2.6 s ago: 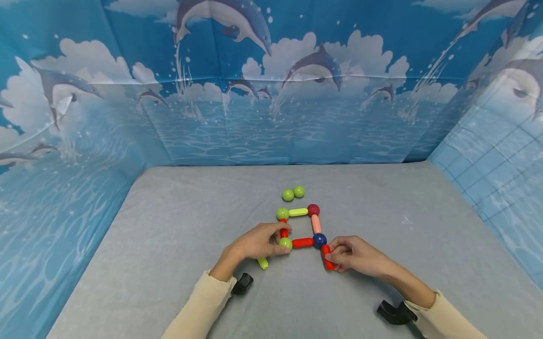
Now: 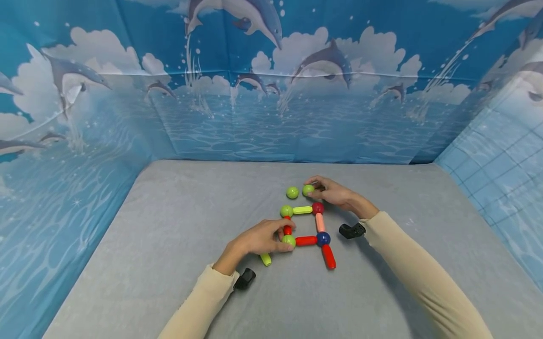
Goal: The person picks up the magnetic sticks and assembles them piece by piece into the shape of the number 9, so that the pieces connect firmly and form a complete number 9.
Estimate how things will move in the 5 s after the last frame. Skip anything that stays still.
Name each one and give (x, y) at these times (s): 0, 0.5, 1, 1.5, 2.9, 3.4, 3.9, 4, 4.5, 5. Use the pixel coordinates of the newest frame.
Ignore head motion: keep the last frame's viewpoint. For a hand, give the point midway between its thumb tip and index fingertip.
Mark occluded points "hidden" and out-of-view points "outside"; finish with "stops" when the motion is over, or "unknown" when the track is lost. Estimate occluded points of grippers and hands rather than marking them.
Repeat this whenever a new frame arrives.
green magnetic ball: (308, 190) (323, 196) (340, 256) (337, 275) stops
left hand: (303, 240) (303, 240) (304, 240) (304, 241) (304, 240) (299, 228) (288, 226) (282, 236) (275, 254) (281, 259)
right hand: (314, 190) (330, 197) (347, 253) (343, 276) (335, 249) (330, 239) stops

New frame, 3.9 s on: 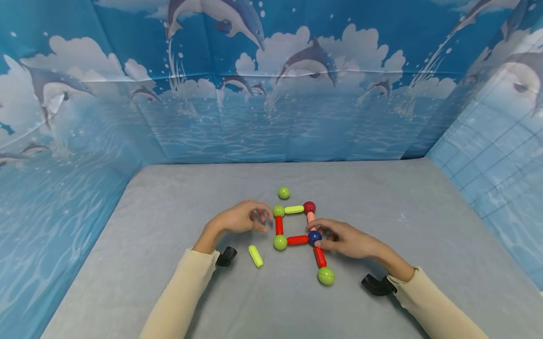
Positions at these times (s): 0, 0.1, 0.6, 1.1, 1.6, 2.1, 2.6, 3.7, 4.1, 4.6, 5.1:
yellow-green magnetic stick: (255, 256) (255, 256) (257, 256) (263, 257) (288, 274) (303, 279) (305, 276) stops
green magnetic ball: (284, 193) (284, 193) (284, 193) (284, 193) (284, 193) (284, 193) (284, 193) (284, 193) (285, 191) (281, 192) (265, 199)
left hand: (278, 227) (272, 237) (265, 255) (271, 260) (296, 278) (309, 283) (312, 281) (292, 199) (295, 190) (290, 192) (278, 199)
right hand: (320, 238) (321, 238) (321, 239) (321, 237) (319, 236) (325, 241) (323, 276) stops

